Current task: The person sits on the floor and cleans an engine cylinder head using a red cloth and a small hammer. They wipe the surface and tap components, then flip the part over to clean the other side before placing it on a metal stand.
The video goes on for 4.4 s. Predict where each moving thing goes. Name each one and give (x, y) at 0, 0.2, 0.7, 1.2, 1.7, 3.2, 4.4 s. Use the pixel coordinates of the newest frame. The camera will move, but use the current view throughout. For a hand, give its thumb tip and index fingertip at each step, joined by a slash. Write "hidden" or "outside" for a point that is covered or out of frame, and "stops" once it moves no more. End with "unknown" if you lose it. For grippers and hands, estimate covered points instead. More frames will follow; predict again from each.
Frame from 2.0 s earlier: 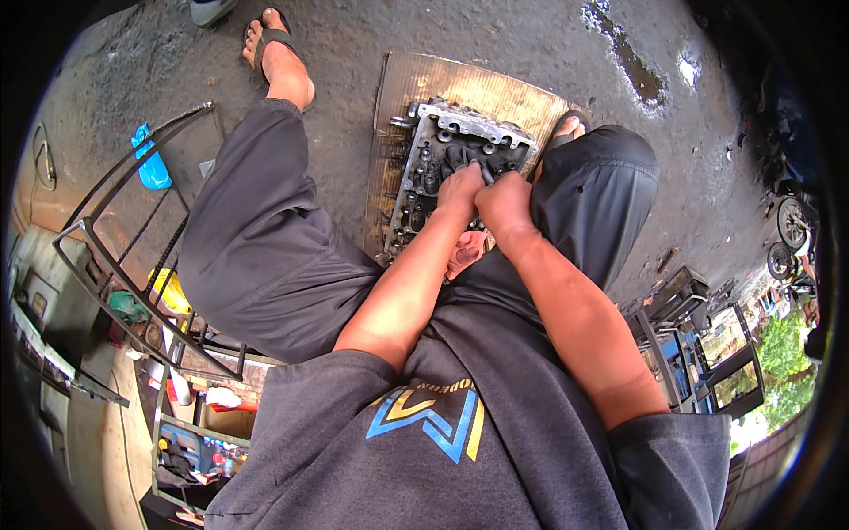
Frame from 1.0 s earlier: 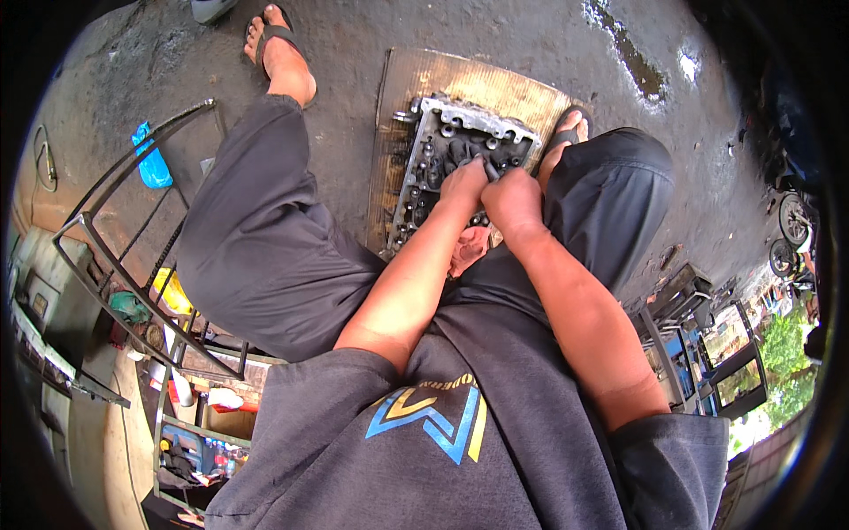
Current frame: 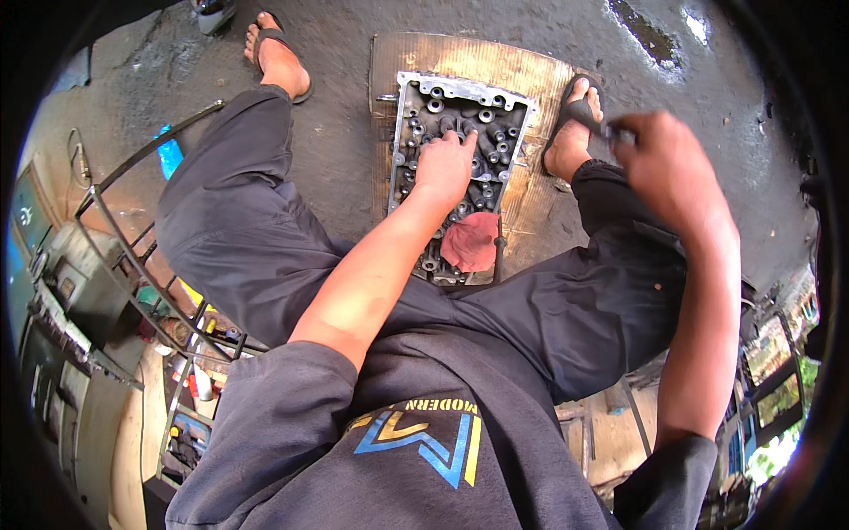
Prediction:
dark metal tube tool with wrench: (600, 127) (585, 49) (603, 38) (606, 66) (501, 126) (499, 114) (552, 62)
left hand: (457, 157)/(469, 137) (440, 154)/(463, 131) (428, 88)/(417, 50) (271, 56)/(271, 46) (302, 67)/(303, 75) (441, 131)/(432, 124) (178, 191)/(179, 188)
right hand: (625, 148)/(624, 131) (610, 80)/(605, 59) (647, 62)/(629, 58) (623, 91)/(622, 73) (534, 136)/(538, 126) (520, 134)/(520, 123) (585, 85)/(580, 63)

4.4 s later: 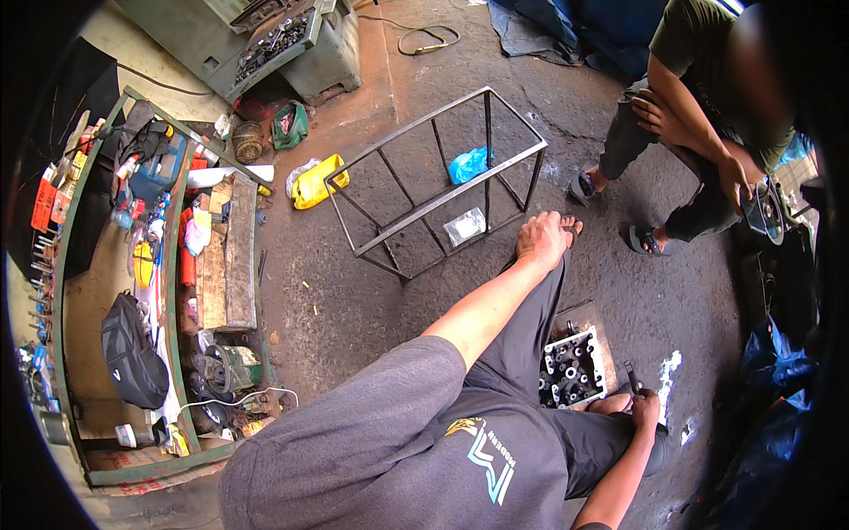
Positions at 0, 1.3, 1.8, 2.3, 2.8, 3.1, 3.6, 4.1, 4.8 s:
dark metal tube tool with wrench: (634, 382) (622, 387) (591, 388) (583, 374) stops
left hand: (560, 231)/(553, 227) (594, 285)/(597, 279) (570, 388)/(559, 395) (575, 385)/(565, 393) (575, 382)/(565, 391) (573, 383)/(565, 391) (577, 381)/(568, 391) (578, 376)/(570, 388) (553, 367)/(554, 375)
right hand: (637, 398)/(640, 392) (605, 403)/(606, 401) (590, 392)/(587, 394) (584, 382)/(581, 389) stops

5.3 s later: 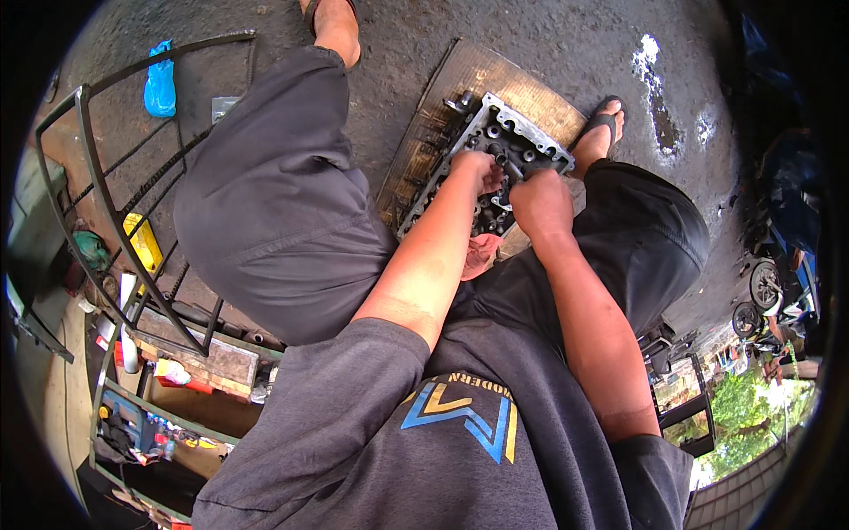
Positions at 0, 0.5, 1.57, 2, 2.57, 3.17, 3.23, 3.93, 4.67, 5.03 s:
left hand: (492, 157)/(496, 160) (484, 167)/(485, 166) (476, 160)/(494, 163) (478, 155)/(493, 162) (474, 161)/(490, 159) (463, 161)/(485, 163) (463, 160)/(485, 163) (464, 162)/(484, 163) (487, 184)/(495, 163) (501, 201)/(489, 159)

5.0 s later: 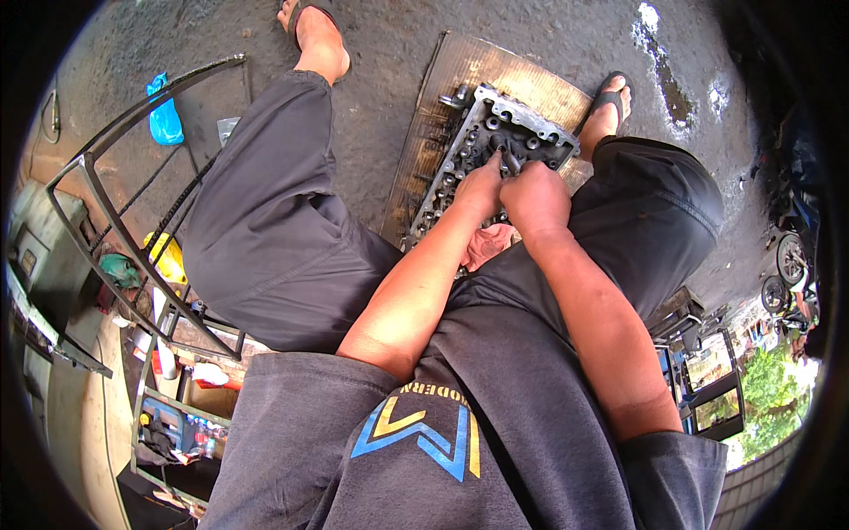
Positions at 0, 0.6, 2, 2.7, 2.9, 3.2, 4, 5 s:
dark metal tube tool with wrench: (511, 162) (511, 161) (510, 161) (508, 160) (511, 160) (519, 167) (515, 229) (636, 262)
left hand: (508, 192)/(494, 149) (510, 190)/(495, 146) (523, 180)/(497, 145) (522, 178)/(497, 142) (525, 180)/(497, 146) (482, 164)/(480, 138) (483, 157)/(480, 137) (295, 293)/(291, 283)
right hand: (515, 181)/(522, 183) (514, 180)/(520, 182) (508, 177)/(512, 177) (505, 173)/(511, 174) (512, 176)/(518, 177) (529, 184)/(531, 172) (518, 246)/(522, 248) (592, 273)/(586, 264)

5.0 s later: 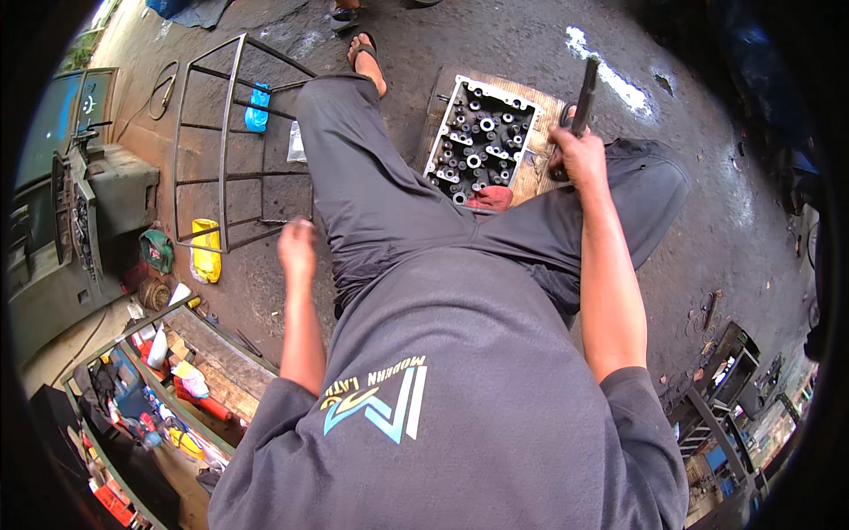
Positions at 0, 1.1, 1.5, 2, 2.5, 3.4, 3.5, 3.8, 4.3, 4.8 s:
red cloth: (491, 199) (491, 199) (491, 199) (491, 199) (491, 199) (473, 141) (447, 94) (374, 69) (358, 181) (368, 188)
dark metal tube tool with wrench: (582, 106) (438, 310) (424, 351) (424, 325) (646, 190) (610, 165) (597, 163) (532, 108) (502, 100) (494, 99)
small metal stool: hidden (450, 329) (435, 327) (418, 322) (421, 312) (421, 312) (421, 312) (421, 312) hidden hidden
left hand: (305, 224)/(305, 222) (364, 146)/(353, 153) (368, 174)/(360, 178) (322, 235)/(321, 236) (313, 192)/(313, 176) (451, 129)/(453, 118) (423, 84)/(427, 70) (338, 39)/(343, 39) (432, 189)/(422, 185) (447, 188)/(434, 184)
right hand: (554, 130)/(555, 142) (460, 315)/(473, 317) (450, 358)/(457, 359) (445, 332)/(445, 330) (622, 206)/(617, 212) (589, 161)/(589, 159) (576, 157)/(579, 156) (507, 105)/(514, 102) (490, 92)/(495, 93) (485, 91)/(490, 89)

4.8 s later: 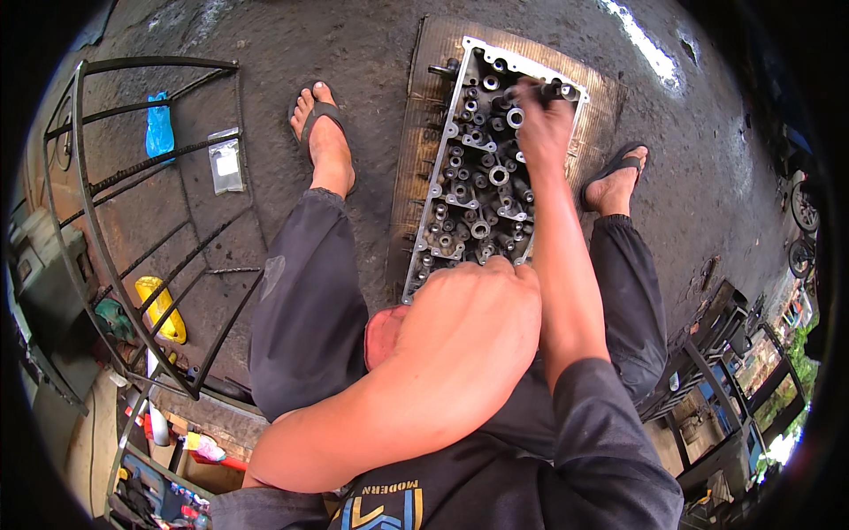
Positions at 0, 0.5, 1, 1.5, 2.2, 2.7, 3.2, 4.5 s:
red cloth: (386, 335) (413, 335) (417, 331) (425, 333) (445, 319) (460, 296) (451, 326) (458, 338)
dark metal tube tool with wrench: (547, 91) (562, 96) (592, 102) (643, 128) (590, 109) (600, 124) (617, 132) (571, 129)
left hand: (526, 318)/(499, 305) (542, 317)/(521, 299) (547, 316)/(526, 295) (550, 320)/(531, 298) (544, 322)/(539, 318) (524, 293)/(522, 292) (563, 322)/(547, 295) (546, 332)/(545, 313)
right hand: (533, 77)/(537, 72) (536, 80)/(536, 79) (577, 83)/(576, 81) (621, 114)/(626, 103) (558, 107)/(559, 107) (578, 122)/(575, 115) (608, 117)/(601, 115) (542, 116)/(543, 116)

